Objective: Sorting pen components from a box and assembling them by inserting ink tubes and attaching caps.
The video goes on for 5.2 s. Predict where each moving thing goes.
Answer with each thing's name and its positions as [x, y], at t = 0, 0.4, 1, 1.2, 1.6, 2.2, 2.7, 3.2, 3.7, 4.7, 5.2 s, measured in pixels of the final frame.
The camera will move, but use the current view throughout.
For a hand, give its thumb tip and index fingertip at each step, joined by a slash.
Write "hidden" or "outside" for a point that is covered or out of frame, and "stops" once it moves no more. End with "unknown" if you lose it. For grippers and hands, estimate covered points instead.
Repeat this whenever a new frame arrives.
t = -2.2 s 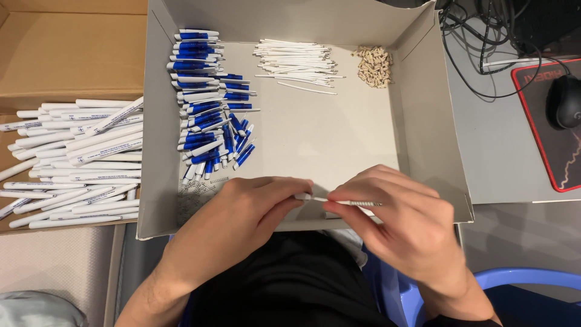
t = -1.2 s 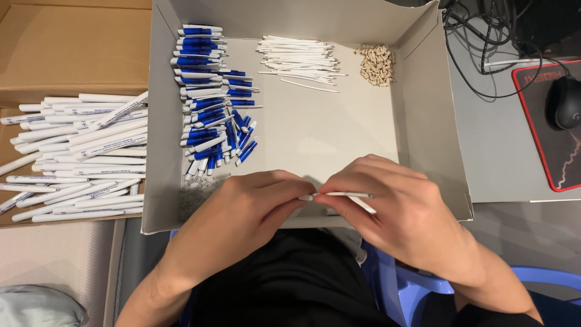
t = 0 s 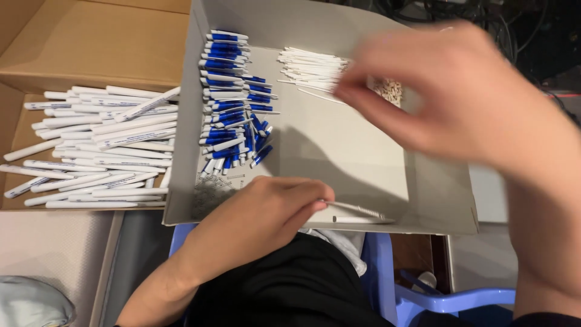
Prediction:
white ink tube with spring: [354, 208] [356, 238] [354, 231] [351, 223] [356, 182] [353, 187] [351, 200] [353, 194] [343, 156] [339, 161] [336, 175]
white printed pen barrel: [149, 104] [149, 104] [112, 61] [91, 37] [453, 111] [376, 194] [363, 217] [369, 212] [410, 157] [396, 155] [374, 173]
left hand: [321, 202]/[324, 206] [319, 222]/[328, 223] [321, 218]/[328, 220] [318, 215]/[325, 217] [325, 197]/[331, 186] [320, 194]/[332, 191] [322, 199]/[333, 188] [327, 197]/[338, 190] [308, 172]/[315, 166] [289, 175]/[311, 168] [313, 189]/[340, 177]
right hand: [338, 96]/[341, 100] [155, 100]/[160, 96] [147, 93]/[141, 81] [128, 60]/[130, 50] [445, 140]/[423, 112] [352, 189]/[351, 187] [370, 197]/[351, 198] [355, 197]/[353, 187] [415, 162]/[414, 144] [411, 158]/[396, 153] [381, 175]/[368, 166]

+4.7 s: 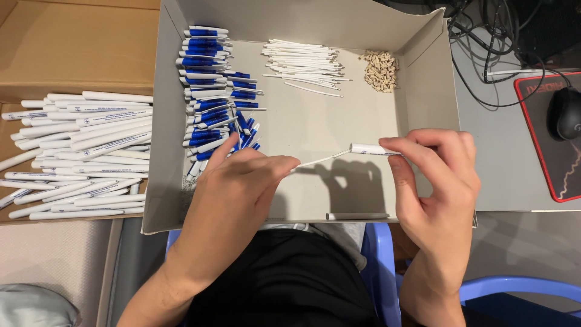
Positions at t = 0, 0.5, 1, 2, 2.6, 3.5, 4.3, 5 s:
white ink tube with spring: [323, 159] [318, 174] hidden hidden hidden hidden hidden hidden
white printed pen barrel: [383, 150] [359, 170] [348, 176] stops
left hand: [271, 175]/[293, 167] [295, 190]/[322, 177] [299, 189]/[325, 170] [308, 188]/[317, 168] [300, 183]/[325, 162] [303, 183]/[311, 167] stops
right hand: [399, 152]/[383, 147] [366, 172]/[353, 163] [359, 179]/[346, 169] [356, 181]/[345, 170] [357, 178]/[345, 167] [358, 177]/[351, 177] [353, 181]/[350, 178] [354, 181]/[349, 178]

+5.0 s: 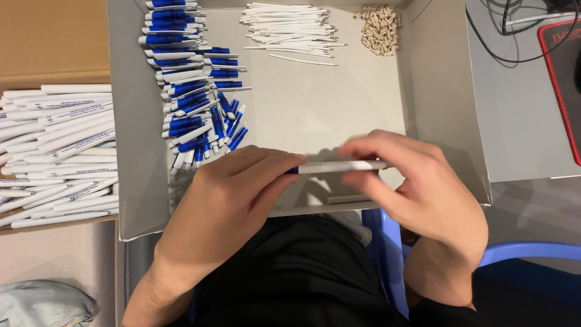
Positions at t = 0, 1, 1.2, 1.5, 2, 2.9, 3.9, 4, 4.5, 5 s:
white printed pen barrel: [343, 166] [340, 168] [337, 169] [339, 169] [338, 173] [336, 174] [378, 174] [378, 178] [394, 184] [394, 184]
blue and white pen cap: [292, 170] [292, 173] [292, 173] [293, 173] [293, 175] [293, 177] [344, 173] [346, 178] [349, 184] [349, 184]
left hand: [293, 177]/[305, 158] [294, 181]/[305, 160] [295, 180]/[304, 161] [295, 181]/[306, 162] [295, 182]/[304, 164] [296, 185]/[306, 166] [238, 178]/[236, 151] [222, 170]/[220, 150] [235, 148]/[221, 147] [239, 151]/[221, 145]
right hand: [352, 168]/[347, 164] [350, 172]/[347, 166] [353, 167]/[347, 169] [353, 167]/[347, 168] [354, 169]/[346, 173] [352, 176]/[343, 169] [390, 173]/[404, 172] [393, 178]/[404, 172] [374, 127]/[388, 119] [402, 49]/[403, 56]

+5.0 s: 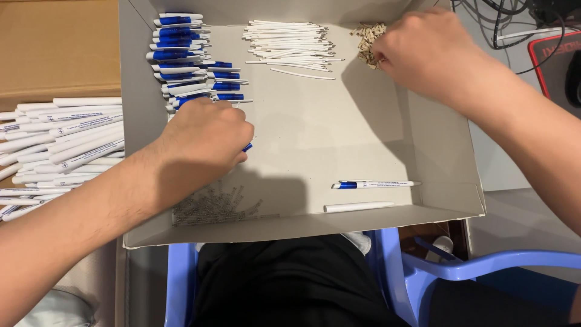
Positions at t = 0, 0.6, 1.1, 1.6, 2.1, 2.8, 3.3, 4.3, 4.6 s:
blue and white pen cap: [247, 147] [267, 142] [281, 164] [296, 197] [299, 183] [301, 182] [301, 180] stops
small beige plastic pen insert: hidden hidden hidden [363, 159] [314, 182] hidden hidden hidden hidden
left hand: [240, 155]/[222, 150] [263, 148]/[257, 135] [269, 172]/[275, 160] [283, 193]/[287, 182] [292, 184]/[298, 173] [292, 182]/[299, 174] stops
right hand: [397, 58]/[398, 65] [377, 70]/[390, 66] [389, 55]/[386, 56] [352, 166]/[344, 160] [324, 182]/[320, 184] [308, 187]/[312, 183] [312, 181]/[316, 180] [310, 179]/[311, 175] [312, 179]/[309, 173]

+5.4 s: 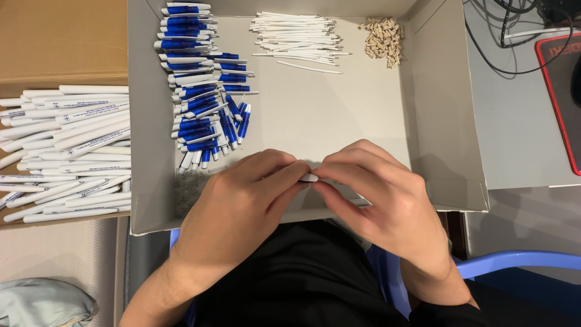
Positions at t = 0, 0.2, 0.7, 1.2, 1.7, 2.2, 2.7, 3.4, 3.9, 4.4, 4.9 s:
blue and white pen cap: [308, 177] [309, 178] [307, 177] [305, 173] [298, 172] [297, 177] [295, 175] [275, 172] [234, 152] [233, 150] [288, 178]
small beige plastic pen insert: hidden hidden hidden [313, 173] [305, 171] [307, 176] hidden hidden [239, 150] [237, 147] hidden
thin white ink tube: [310, 68] [310, 68] [310, 68] [310, 68] [310, 68] [309, 75] [320, 70] [271, 155] [230, 119] [228, 118] [298, 153]
left hand: [302, 181]/[306, 175] [303, 182]/[307, 175] [305, 183]/[308, 174] [302, 183]/[306, 169] [294, 185]/[298, 166] [296, 186]/[291, 177] [298, 187]/[301, 174] [273, 179]/[275, 165] [236, 157]/[236, 147] [238, 160]/[237, 146] [282, 178]/[285, 164]
right hand: [316, 181]/[317, 171] [315, 181]/[320, 174] [317, 182]/[321, 170] [330, 176]/[325, 176] [351, 96]/[348, 97] [328, 74]/[342, 78] [335, 90]/[344, 86] [279, 137]/[276, 148] [253, 182]/[241, 180] [280, 166]/[278, 170] [364, 146]/[364, 151]

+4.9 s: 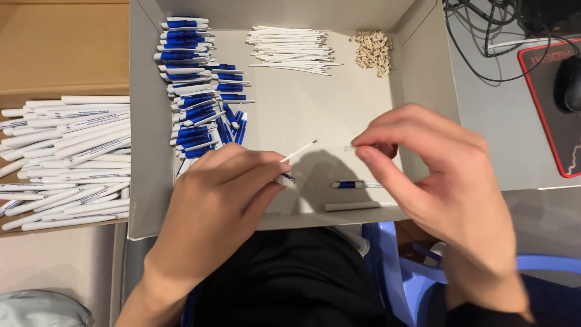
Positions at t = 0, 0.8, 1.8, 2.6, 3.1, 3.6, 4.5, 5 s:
blue and white pen cap: [285, 180] [292, 190] [302, 209] [302, 211] [303, 208] [284, 174] [283, 180] [19, 135]
thin white ink tube: [294, 154] [303, 166] [306, 183] [307, 185] [307, 185] [320, 165] [333, 174] [337, 169]
small metal spring: [350, 148] [329, 161] hidden [331, 182] [338, 173] [346, 164] [362, 157] [348, 151]
left hand: [279, 180]/[282, 167] [285, 189]/[292, 175] [293, 203]/[302, 194] [293, 203]/[309, 191] [298, 208]/[308, 191] [279, 178]/[285, 164] [278, 185]/[288, 173] [53, 144]/[64, 148]
right hand: [356, 148]/[357, 152] [336, 161]/[334, 159] [320, 181]/[325, 186] [318, 184]/[322, 187] [319, 185]/[319, 184] [329, 166]/[331, 166] [342, 163]/[340, 167] [341, 161]/[343, 167]

